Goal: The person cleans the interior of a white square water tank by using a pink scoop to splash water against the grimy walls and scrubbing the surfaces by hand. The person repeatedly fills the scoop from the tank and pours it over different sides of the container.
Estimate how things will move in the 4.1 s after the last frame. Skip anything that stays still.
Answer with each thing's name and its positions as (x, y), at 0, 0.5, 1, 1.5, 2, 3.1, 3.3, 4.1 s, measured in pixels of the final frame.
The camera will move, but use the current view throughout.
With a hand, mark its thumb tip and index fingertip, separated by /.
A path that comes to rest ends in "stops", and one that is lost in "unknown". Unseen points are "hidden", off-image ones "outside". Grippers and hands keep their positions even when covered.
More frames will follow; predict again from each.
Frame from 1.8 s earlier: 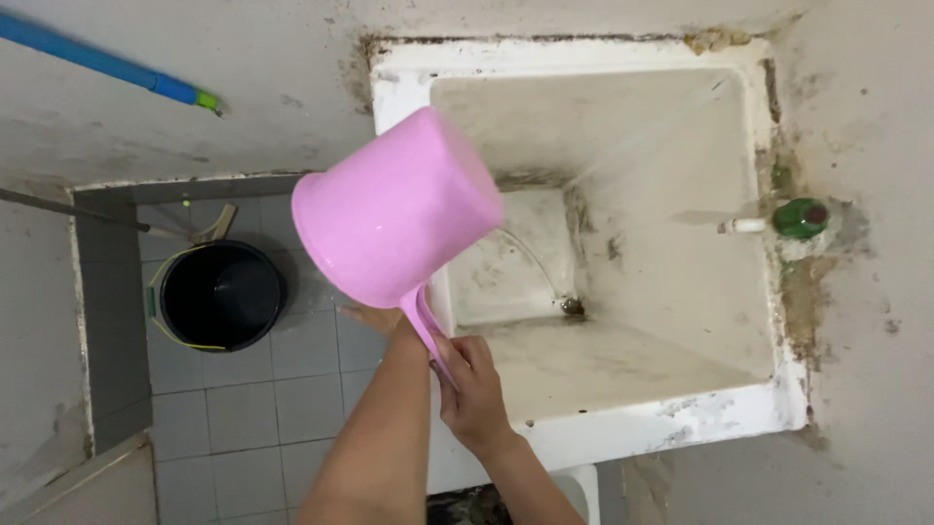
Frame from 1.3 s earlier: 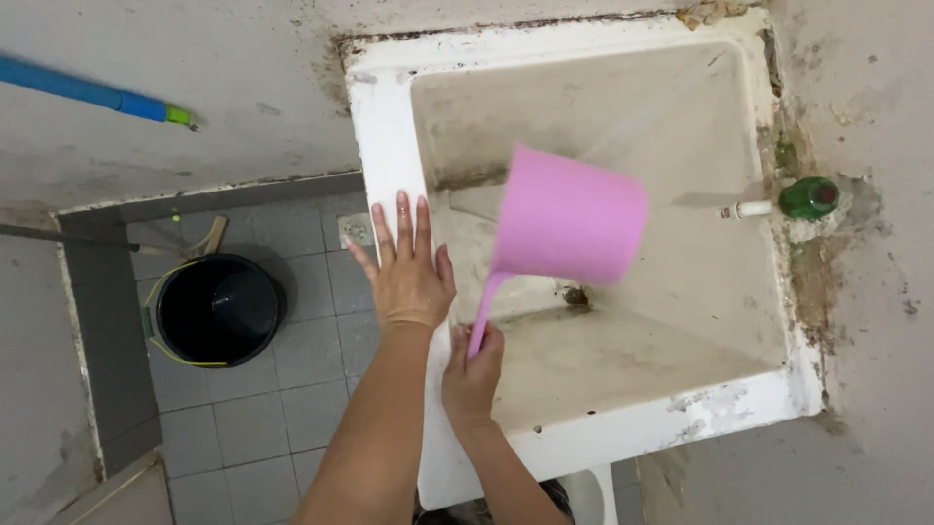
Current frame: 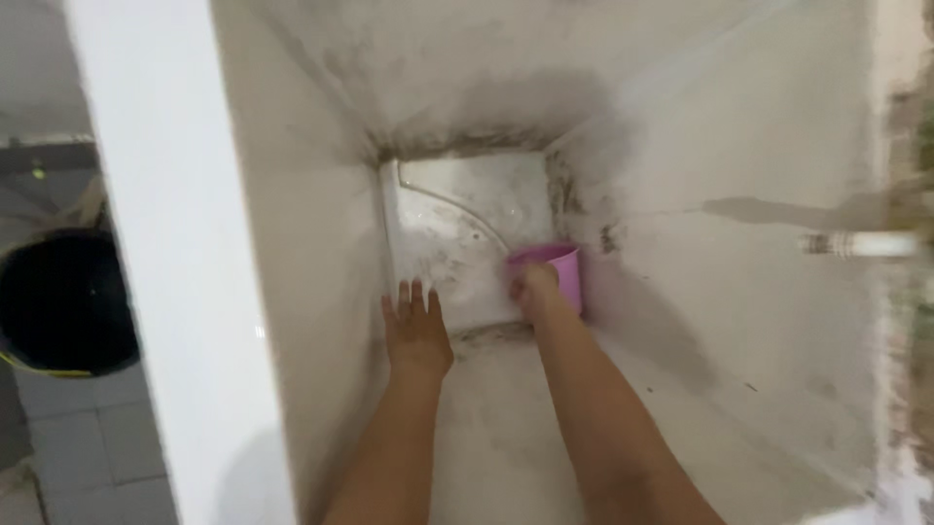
pink plastic water scoop: (552, 274) (515, 219) (345, 84) hidden hidden outside outside (437, 340)
left hand: (439, 336)/(429, 287) (445, 351)/(431, 301) (433, 353)/(449, 322) outside unknown
right hand: (524, 267)/(524, 260) (495, 247)/(498, 244) (440, 406)/(435, 308) unknown

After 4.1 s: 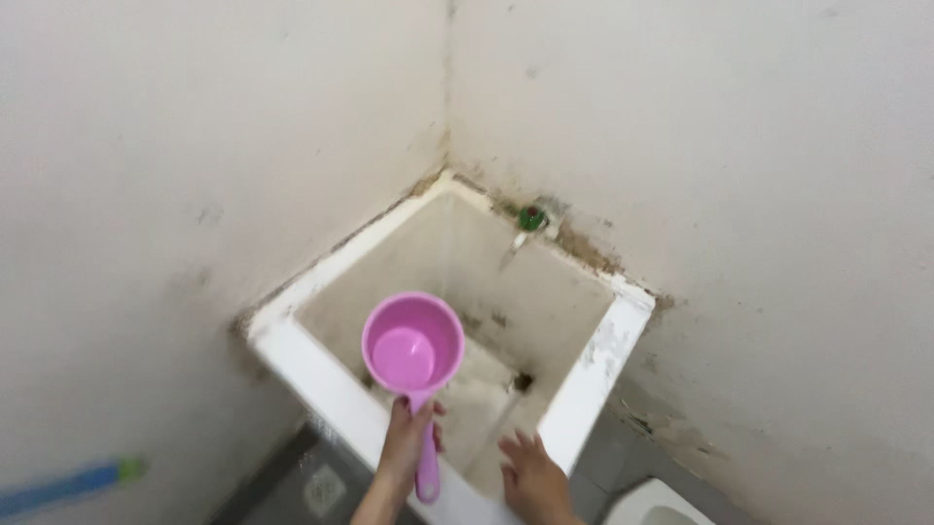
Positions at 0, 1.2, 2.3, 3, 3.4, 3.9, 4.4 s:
pink plastic water scoop: (413, 350) (448, 310) (430, 327) (420, 331) (406, 365) (291, 372) (304, 372)
left hand: (429, 398)/(427, 397) (450, 352)/(450, 357) (427, 364)/(437, 371) (428, 385)/(437, 396) (349, 447)/(360, 435) (288, 429)/(289, 415) (354, 446)/(360, 436)
right hand: (507, 468)/(502, 444) (513, 231)/(538, 238) (480, 358)/(500, 348) (431, 393)/(420, 409) (427, 442)/(438, 414) (360, 432)/(374, 403) (370, 434)/(383, 399)

